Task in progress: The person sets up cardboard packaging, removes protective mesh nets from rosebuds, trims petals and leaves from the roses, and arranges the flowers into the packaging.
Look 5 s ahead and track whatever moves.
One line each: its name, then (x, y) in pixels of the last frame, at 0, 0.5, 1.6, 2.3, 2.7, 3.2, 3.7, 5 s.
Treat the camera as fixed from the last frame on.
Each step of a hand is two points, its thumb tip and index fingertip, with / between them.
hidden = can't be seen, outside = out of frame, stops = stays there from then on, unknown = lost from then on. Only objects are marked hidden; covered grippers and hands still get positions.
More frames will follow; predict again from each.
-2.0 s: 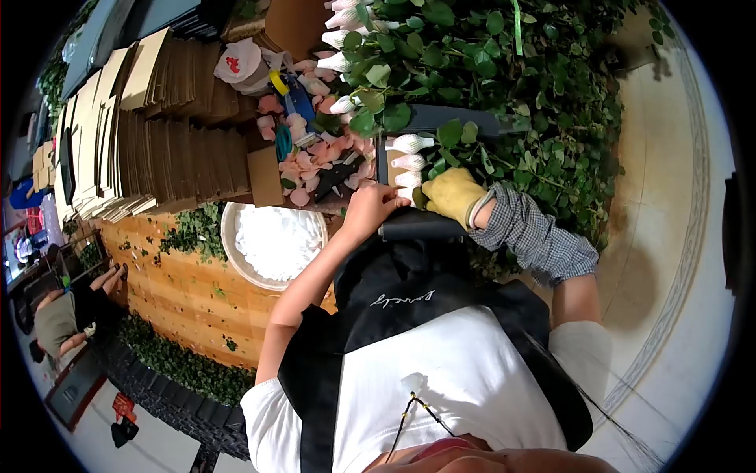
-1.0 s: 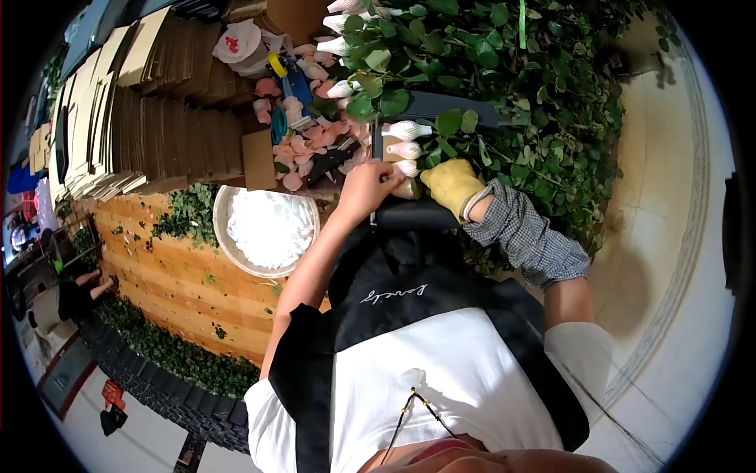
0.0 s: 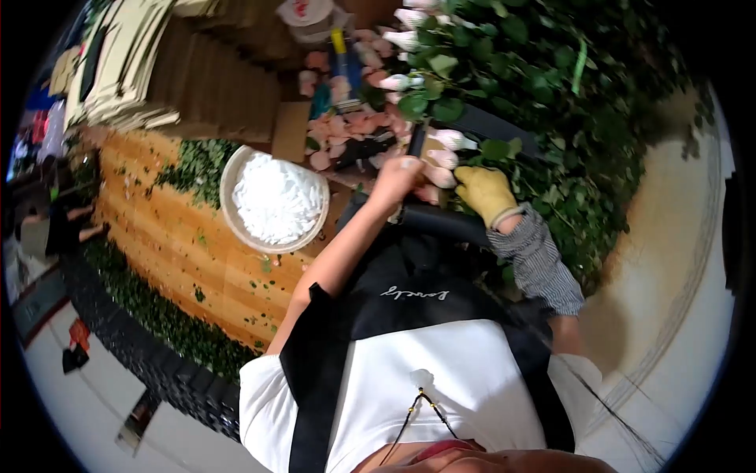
pink rose: hidden hidden hidden (466, 118) (466, 118) (470, 138) (471, 140) (500, 164)
pink rose: (450, 140) (450, 140) (467, 147) (483, 142) (448, 143) stops
white mesh bud net: (448, 138) (448, 138) (458, 144) (478, 143) (369, 87) hidden hidden hidden
left hand: (422, 163)/(427, 174) (441, 160)/(426, 155) (434, 154)/(430, 145) (474, 155)/(465, 151) (360, 116)/(355, 120) (421, 151)/(419, 150) (439, 132)/(438, 135) (489, 179)/(485, 154)
right hand: (459, 187)/(463, 180) (461, 174)/(471, 168) (475, 157)/(480, 156) (484, 167)/(491, 161) (481, 156)/(486, 146) (482, 152)/(484, 124) (485, 149)/(485, 124) (504, 181)/(505, 153)

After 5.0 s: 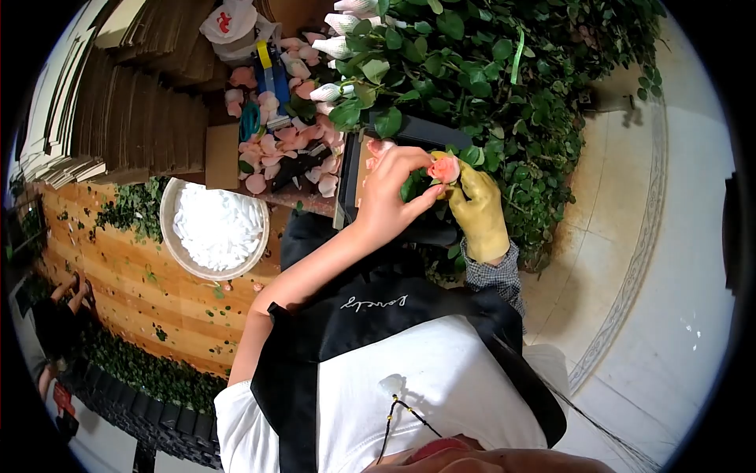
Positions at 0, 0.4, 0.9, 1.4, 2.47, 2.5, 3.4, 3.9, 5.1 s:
pink rose: (444, 169) (444, 175) (433, 173) (431, 170) (433, 185) (432, 185) (401, 121) stops
pink rose: (385, 149) (385, 149) (385, 149) (385, 149) (385, 149) (385, 149) (385, 149) (402, 165) (404, 167)
left hand: (434, 186)/(428, 162) (430, 189)/(424, 183) (428, 188)/(416, 174) (405, 168)/(396, 171) (419, 176)/(423, 163) (419, 175)/(425, 161) (337, 172)/(338, 169) (375, 172)/(373, 155) (389, 172)/(390, 164)
right hand: (449, 183)/(448, 156) (447, 184)/(443, 156) (443, 180)/(435, 152) (435, 178)/(432, 153) (448, 201)/(430, 179) (448, 201)/(430, 180) (404, 164)/(408, 150) (413, 170)/(410, 159) (422, 178)/(419, 163)

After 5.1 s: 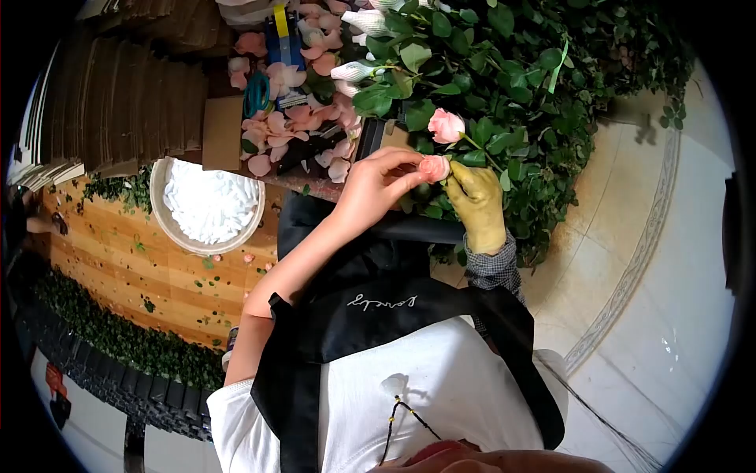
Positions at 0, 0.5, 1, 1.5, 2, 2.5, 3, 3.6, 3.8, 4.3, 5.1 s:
pink rose: (433, 169) (440, 164) (438, 167) (443, 161) (407, 144) stops
pink rose: (403, 158) (403, 158) (403, 158) (403, 158) (403, 158) (421, 165) stops
left hand: (419, 174)/(420, 165) (426, 173)/(423, 163) (430, 179)/(420, 164) (405, 150)/(392, 154) (335, 156)/(331, 150) (395, 172)/(394, 164) (413, 184)/(413, 174) (363, 166)/(360, 161) (398, 182)/(396, 175) (413, 189)/(418, 175) (403, 182)/(406, 172)
right hand: (447, 180)/(447, 163) (445, 180)/(447, 165) (449, 181)/(448, 162) (453, 178)/(453, 161) (431, 170)/(438, 156) (432, 178)/(431, 162) stops

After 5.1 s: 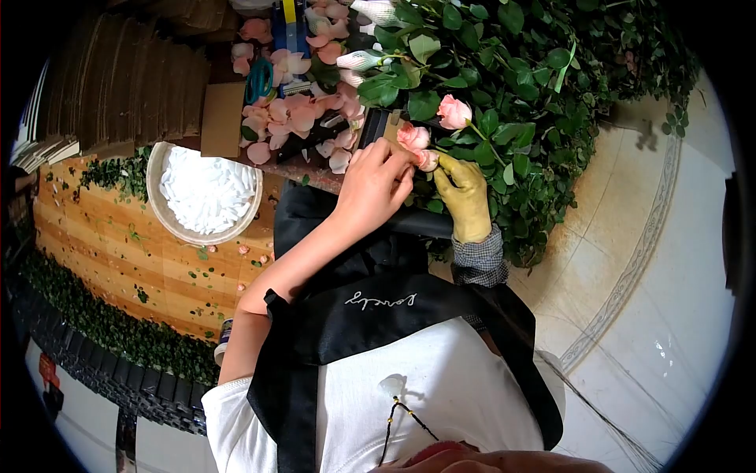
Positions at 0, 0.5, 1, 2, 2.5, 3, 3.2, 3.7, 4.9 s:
metal tweezers: hidden hidden hidden hidden hidden (315, 187) (304, 167) (354, 147) (368, 152)
left hand: (406, 174)/(411, 164) (405, 175)/(404, 164) (349, 222)/(352, 215) (387, 215)/(401, 203) (363, 214)/(375, 209) (302, 214)/(303, 202) (324, 193)/(326, 182) (380, 156)/(371, 141) (396, 158)/(389, 149)

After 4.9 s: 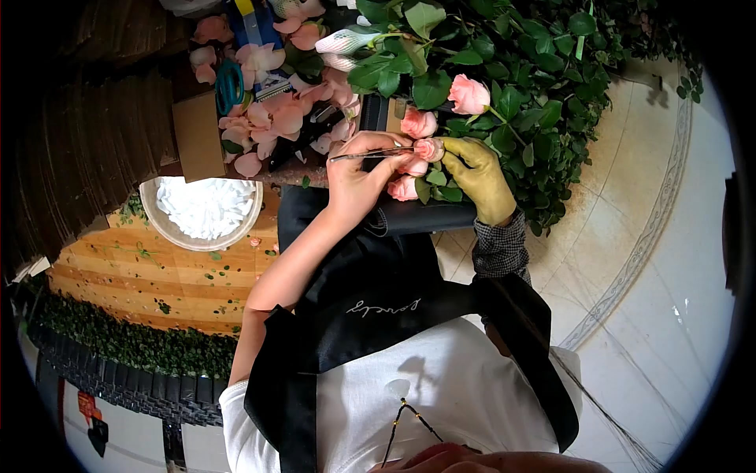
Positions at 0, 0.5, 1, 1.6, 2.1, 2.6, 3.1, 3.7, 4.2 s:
pink rose: (413, 167) (413, 167) (413, 167) (413, 167) (429, 185) (434, 186) (434, 185) (433, 184) (419, 172)
metal tweezers: (372, 154) (367, 157) (310, 149) (296, 168) (335, 180) (373, 186) (374, 187) (374, 186) (299, 176)
left hand: (406, 156)/(396, 147) (399, 156)/(391, 148) (322, 168)/(312, 157) (327, 171)/(308, 160) (374, 189)/(361, 174) (406, 195)/(391, 182) (407, 193)/(391, 180) (407, 190)/(394, 180) (325, 184)/(310, 177)
right hand: (440, 155)/(436, 142) (441, 154)/(437, 140) (441, 155)/(437, 140) (425, 171)/(428, 156) (441, 189)/(436, 170) (449, 189)/(446, 168) (446, 191)/(446, 167) (445, 189)/(445, 167) (436, 183)/(435, 164)

